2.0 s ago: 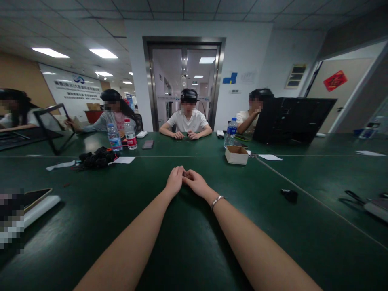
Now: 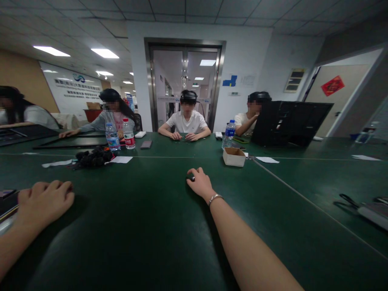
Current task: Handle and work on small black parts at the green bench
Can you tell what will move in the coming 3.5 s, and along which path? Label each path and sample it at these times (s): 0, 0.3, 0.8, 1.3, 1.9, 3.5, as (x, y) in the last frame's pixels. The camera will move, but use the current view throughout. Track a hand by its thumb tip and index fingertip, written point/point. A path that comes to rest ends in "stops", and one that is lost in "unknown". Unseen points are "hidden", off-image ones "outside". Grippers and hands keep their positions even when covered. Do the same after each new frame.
left hand: (71, 190)/(71, 189) (140, 180)/(142, 175) (185, 182)/(188, 175) (81, 187)/(84, 185) (65, 196)/(64, 199) (185, 176)/(186, 177)

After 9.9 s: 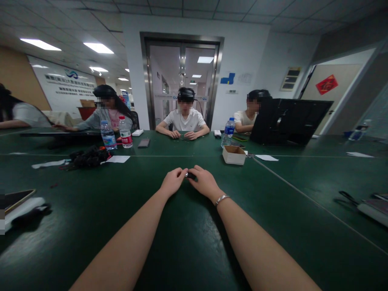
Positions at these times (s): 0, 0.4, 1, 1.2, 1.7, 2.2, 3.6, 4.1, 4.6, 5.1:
left hand: (187, 170)/(184, 179) (188, 171)/(187, 175) (189, 176)/(187, 175) (187, 172)/(186, 178) (187, 173)/(186, 179) (189, 174)/(186, 176) (189, 173)/(189, 177) (191, 178)/(188, 174) (190, 173)/(189, 179) (189, 172)/(189, 179)
right hand: (189, 179)/(188, 174) (190, 180)/(189, 176) (191, 179)/(190, 175) (190, 180)/(189, 176) (191, 180)/(190, 173) (189, 180)/(189, 174) (191, 168)/(192, 173) stops

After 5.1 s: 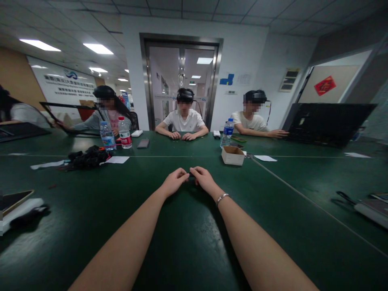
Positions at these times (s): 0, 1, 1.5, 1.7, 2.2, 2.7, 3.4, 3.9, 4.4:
left hand: (188, 173)/(187, 179) (187, 173)/(187, 178) (187, 172)/(187, 179) (187, 171)/(187, 180) (188, 173)/(187, 180) (186, 171)/(186, 180) (185, 168)/(184, 182) (181, 181)/(175, 180) (61, 206)/(58, 203)
right hand: (189, 169)/(190, 174) (189, 170)/(190, 174) (189, 171)/(189, 173) (189, 171)/(189, 173) (189, 171)/(189, 173) (189, 171)/(189, 173) (187, 181)/(186, 176) (202, 181)/(201, 182) (278, 178)/(280, 177)

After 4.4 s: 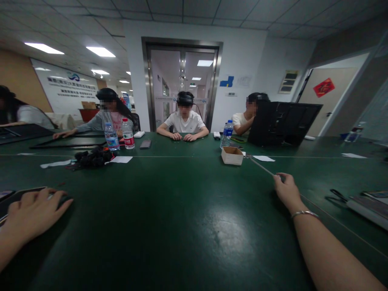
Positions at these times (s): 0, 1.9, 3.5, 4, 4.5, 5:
black plastic USB card reader: hidden (275, 184) (279, 191) stops
black plastic USB card reader: hidden hidden (180, 174) (184, 173) (184, 176) (190, 175)
left hand: (73, 200)/(69, 198) (185, 176)/(184, 179) unknown
right hand: (275, 176)/(277, 176) (278, 176)/(273, 181) (182, 178)/(183, 180) (180, 175)/(183, 173) (183, 180)/(181, 174) (186, 178)/(184, 171)

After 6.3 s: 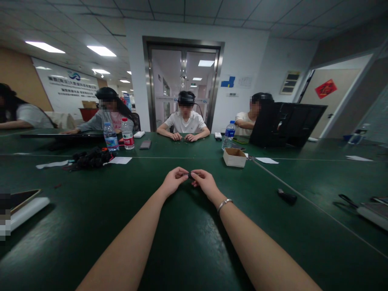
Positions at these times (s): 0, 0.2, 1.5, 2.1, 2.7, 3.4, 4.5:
left hand: (190, 176)/(188, 174) (190, 176)/(188, 172) (184, 169)/(181, 183) (183, 170)/(181, 183) (185, 171)/(184, 178) (187, 173)/(183, 178) (182, 169)/(179, 181)

